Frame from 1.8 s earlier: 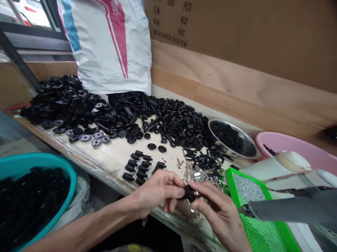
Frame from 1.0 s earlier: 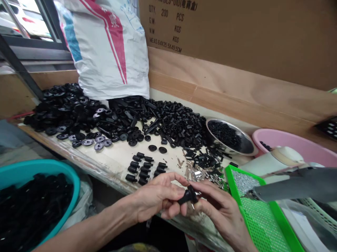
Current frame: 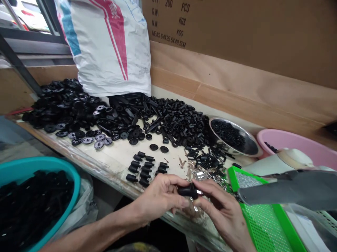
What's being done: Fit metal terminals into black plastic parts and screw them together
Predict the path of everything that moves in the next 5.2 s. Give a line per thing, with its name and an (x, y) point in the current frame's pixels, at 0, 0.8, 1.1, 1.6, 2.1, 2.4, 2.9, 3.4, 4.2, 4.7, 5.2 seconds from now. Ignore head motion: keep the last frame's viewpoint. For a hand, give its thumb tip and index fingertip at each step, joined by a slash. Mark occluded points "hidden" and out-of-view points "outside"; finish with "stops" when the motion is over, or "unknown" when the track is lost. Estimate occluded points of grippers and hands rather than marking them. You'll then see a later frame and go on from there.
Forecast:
black round plastic base with metal terminals: (193, 191) (192, 194) (195, 194) (195, 194) (195, 191) (196, 188) (197, 194) (194, 189) (197, 191) (192, 192) (186, 192)
black cylindrical plastic sleeve: (184, 191) (185, 196) (187, 195) (188, 192) (186, 190) (187, 187) (189, 192) (189, 190) (191, 196) (185, 199) (179, 200)
left hand: (191, 202)/(192, 190) (188, 188)/(185, 191) (189, 186)/(187, 190) (192, 184)/(190, 191) (193, 194)/(193, 190) (189, 189)/(190, 189) (191, 194)/(192, 195) (191, 184)/(190, 191) (196, 190)/(196, 196) (188, 192)/(192, 196) (184, 192)/(186, 198)
right hand: (194, 199)/(192, 184) (195, 203)/(192, 186) (197, 201)/(194, 187) (197, 200)/(195, 188) (196, 197)/(195, 185) (196, 196)/(196, 184) (198, 200)/(198, 187) (198, 196)/(196, 185) (200, 195)/(200, 184) (197, 196)/(195, 182) (193, 197)/(186, 186)

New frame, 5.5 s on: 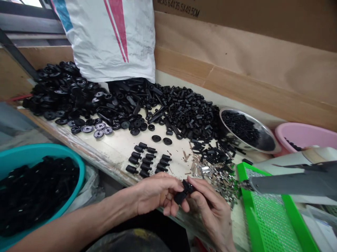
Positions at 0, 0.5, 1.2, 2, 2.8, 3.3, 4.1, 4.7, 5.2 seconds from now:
black cylindrical plastic sleeve: (180, 197) (182, 195) (181, 194) (178, 190) (182, 190) (183, 195) (179, 183) (182, 182) (184, 183)
left hand: (183, 188)/(190, 197) (187, 188)/(189, 198) (189, 188)/(187, 199) (185, 183)/(185, 192) (187, 194)/(185, 184) (188, 194)/(185, 186) (187, 194)/(185, 182) (186, 182)/(185, 180) (187, 185)/(185, 181)

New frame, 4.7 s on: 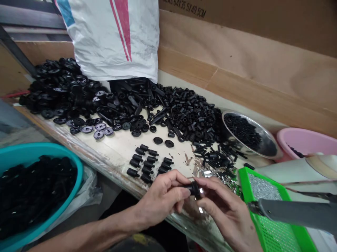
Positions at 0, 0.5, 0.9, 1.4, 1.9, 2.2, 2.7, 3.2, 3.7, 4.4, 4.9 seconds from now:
black round plastic base with metal terminals: (196, 190) (196, 192) (194, 197) (193, 192) (191, 197) (194, 192) (195, 193) (194, 193) (193, 194) (194, 193) (197, 192)
black cylindrical plastic sleeve: (187, 189) (189, 191) (187, 196) (185, 191) (183, 194) (184, 188) (188, 194) (187, 192) (186, 196) (187, 191) (190, 190)
left hand: (191, 189)/(190, 187) (193, 193)/(190, 188) (191, 200)/(188, 196) (189, 196)/(187, 190) (187, 200)/(187, 195) (187, 194)/(191, 190) (189, 195)/(188, 188) (191, 193)/(187, 188) (189, 189)/(186, 188) (191, 194)/(190, 192) (193, 191)/(196, 192)
right hand: (199, 197)/(196, 182) (200, 201)/(195, 184) (197, 204)/(192, 188) (194, 199)/(193, 185) (194, 202)/(189, 188) (195, 199)/(193, 186) (196, 201)/(193, 185) (196, 200)/(192, 184) (196, 198)/(190, 185) (196, 199)/(193, 185) (199, 199)/(198, 183)

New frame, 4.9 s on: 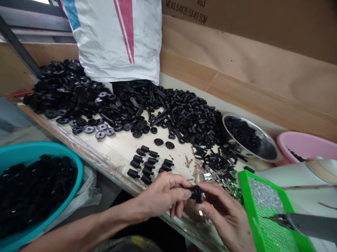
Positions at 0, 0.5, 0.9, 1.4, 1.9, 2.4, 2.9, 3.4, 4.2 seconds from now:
black round plastic base with metal terminals: (197, 194) (198, 194) (198, 190) (202, 200) outside outside outside (195, 213) (193, 200)
black cylindrical plastic sleeve: (190, 192) (190, 193) (191, 189) (192, 198) outside outside outside (187, 223) (186, 203)
left hand: (193, 192)/(196, 194) (193, 187)/(191, 192) (196, 188)/(193, 188) (192, 186)/(194, 199) (205, 237)/(207, 246) outside outside (194, 216)/(189, 212) (189, 203)/(185, 200)
right hand: (199, 201)/(198, 185) (200, 200)/(198, 187) (199, 198)/(200, 183) (201, 209)/(203, 195) outside outside outside/(204, 248) (201, 220)/(200, 204) (196, 207)/(194, 191)

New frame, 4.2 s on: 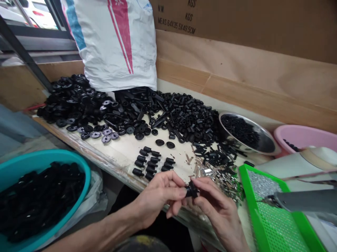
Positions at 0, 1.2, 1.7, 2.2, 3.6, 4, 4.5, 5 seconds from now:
black round plastic base with metal terminals: (193, 190) (189, 191) (188, 185) (188, 186) (186, 187) (182, 187) (190, 188) (220, 189)
black cylindrical plastic sleeve: (186, 192) (180, 192) (178, 184) (181, 184) (177, 193) (173, 188) (180, 192) (198, 207)
left hand: (188, 191)/(185, 189) (182, 186)/(181, 188) (182, 185)/(183, 183) (180, 176)/(183, 185) (180, 186)/(182, 186) (177, 192)/(176, 196) (187, 195)/(186, 192) (208, 201)/(206, 206)
right hand: (196, 196)/(192, 181) (193, 196)/(187, 184) (191, 191)/(185, 174) (190, 191)/(186, 175) (192, 193)/(185, 179) (185, 192)/(184, 183) (193, 192)/(192, 185) (221, 195)/(220, 189)

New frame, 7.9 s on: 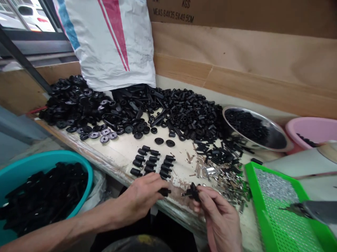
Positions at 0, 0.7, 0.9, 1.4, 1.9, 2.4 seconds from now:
black round plastic base with metal terminals: (194, 192) (193, 185) (197, 182) (186, 178) (182, 181) (180, 186)
black cylindrical plastic sleeve: hidden (175, 186) (175, 185) (174, 187) (174, 185) (169, 196)
right hand: (200, 194)/(198, 191) (199, 186)/(197, 185) (204, 182)/(203, 182) (191, 180)/(191, 180) (187, 181)/(186, 180) (185, 184)/(184, 184)

